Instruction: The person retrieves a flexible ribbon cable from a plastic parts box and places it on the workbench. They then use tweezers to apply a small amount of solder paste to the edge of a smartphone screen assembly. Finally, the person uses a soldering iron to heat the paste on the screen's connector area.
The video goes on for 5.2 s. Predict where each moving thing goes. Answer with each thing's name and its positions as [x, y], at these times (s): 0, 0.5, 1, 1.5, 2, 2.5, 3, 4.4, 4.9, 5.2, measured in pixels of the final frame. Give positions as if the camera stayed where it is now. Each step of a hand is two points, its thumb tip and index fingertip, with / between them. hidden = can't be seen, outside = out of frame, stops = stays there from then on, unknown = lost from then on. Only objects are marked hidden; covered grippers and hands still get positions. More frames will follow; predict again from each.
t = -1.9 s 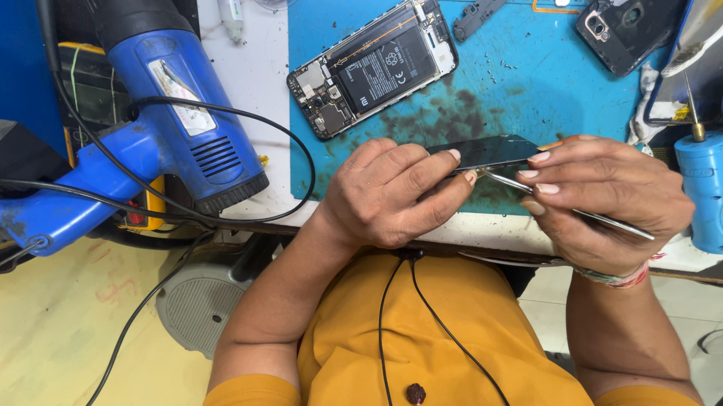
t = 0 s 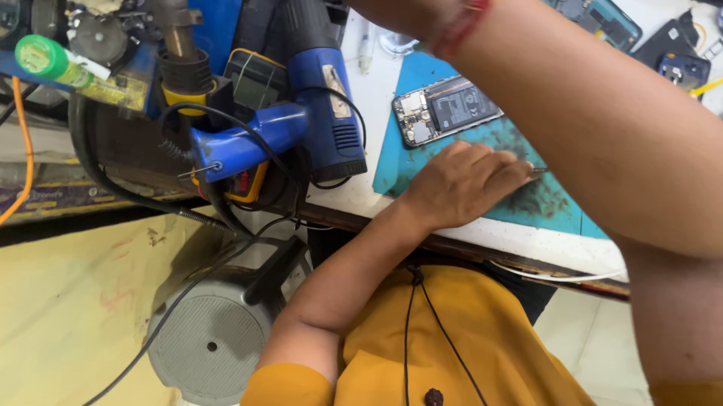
black smartphone screen panel: [514, 174] [534, 175] [543, 182] [543, 180] [549, 177] [547, 175] [546, 170] [541, 164] [539, 159] [537, 158]
grey corded soldering iron: hidden outside [585, 316] [651, 312] [655, 313] [607, 307] [649, 245] [659, 250] [664, 238] [644, 221]
left hand: [518, 182]/[522, 168] [524, 182]/[546, 138] [523, 189]/[544, 150] [523, 190]/[542, 155] [530, 190]/[548, 157] [527, 189]/[546, 157] [524, 185]/[544, 154] [526, 182]/[540, 157] [523, 180]/[535, 167] [521, 180]/[534, 170]

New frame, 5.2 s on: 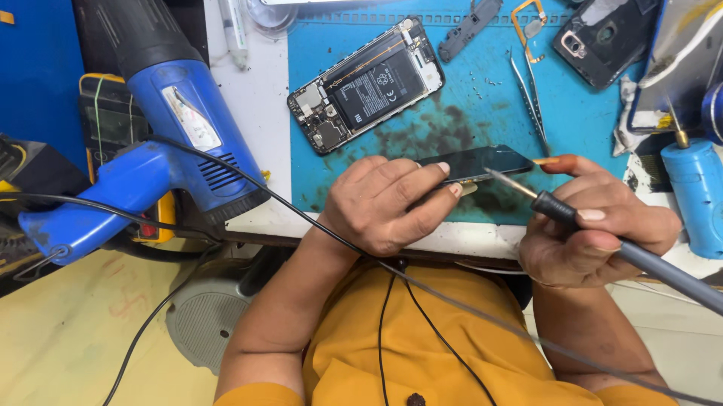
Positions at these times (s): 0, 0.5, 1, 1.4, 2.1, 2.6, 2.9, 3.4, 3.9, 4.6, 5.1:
black smartphone screen panel: [463, 165] [457, 164] [458, 164] [456, 165] [456, 165] [461, 164] [464, 172] [459, 190] [451, 203] [455, 190] [454, 193]
grey corded soldering iron: [616, 242] [602, 240] [600, 240] [597, 240] [598, 240] [616, 237] [604, 226] [491, 258] [550, 259] [594, 243] [585, 267]
left hand: [447, 194]/[456, 186] [447, 188]/[464, 183] [446, 189]/[462, 183] [448, 190]/[461, 185] [446, 190]/[462, 182] [453, 193]/[450, 183] [443, 190]/[447, 161] [424, 233]/[413, 165] [424, 250]/[389, 229] [442, 205]/[432, 196] [432, 202]/[439, 211]
right hand: [604, 253]/[607, 212] [598, 242]/[595, 212] [593, 241]/[592, 213] [591, 241]/[592, 213] [592, 241]/[594, 212] [600, 246]/[617, 210] [556, 220]/[615, 207] [430, 260]/[510, 202] [485, 225]/[550, 224] [583, 254]/[577, 199] [603, 256]/[575, 238]

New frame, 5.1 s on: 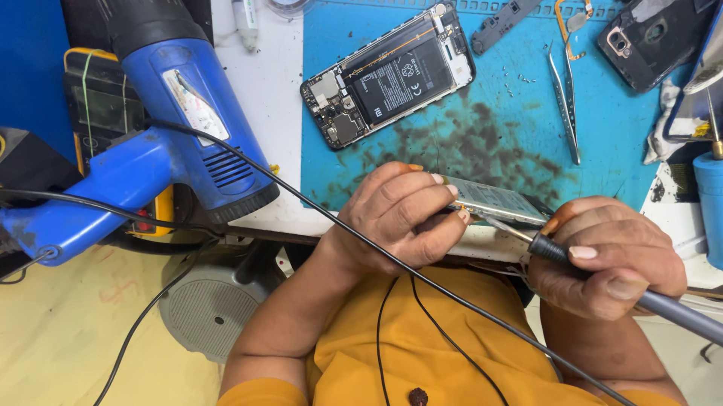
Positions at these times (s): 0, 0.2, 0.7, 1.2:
right hand: [632, 273]/[601, 250] [628, 276]/[598, 251] [612, 272]/[591, 247] [611, 271]/[588, 248]

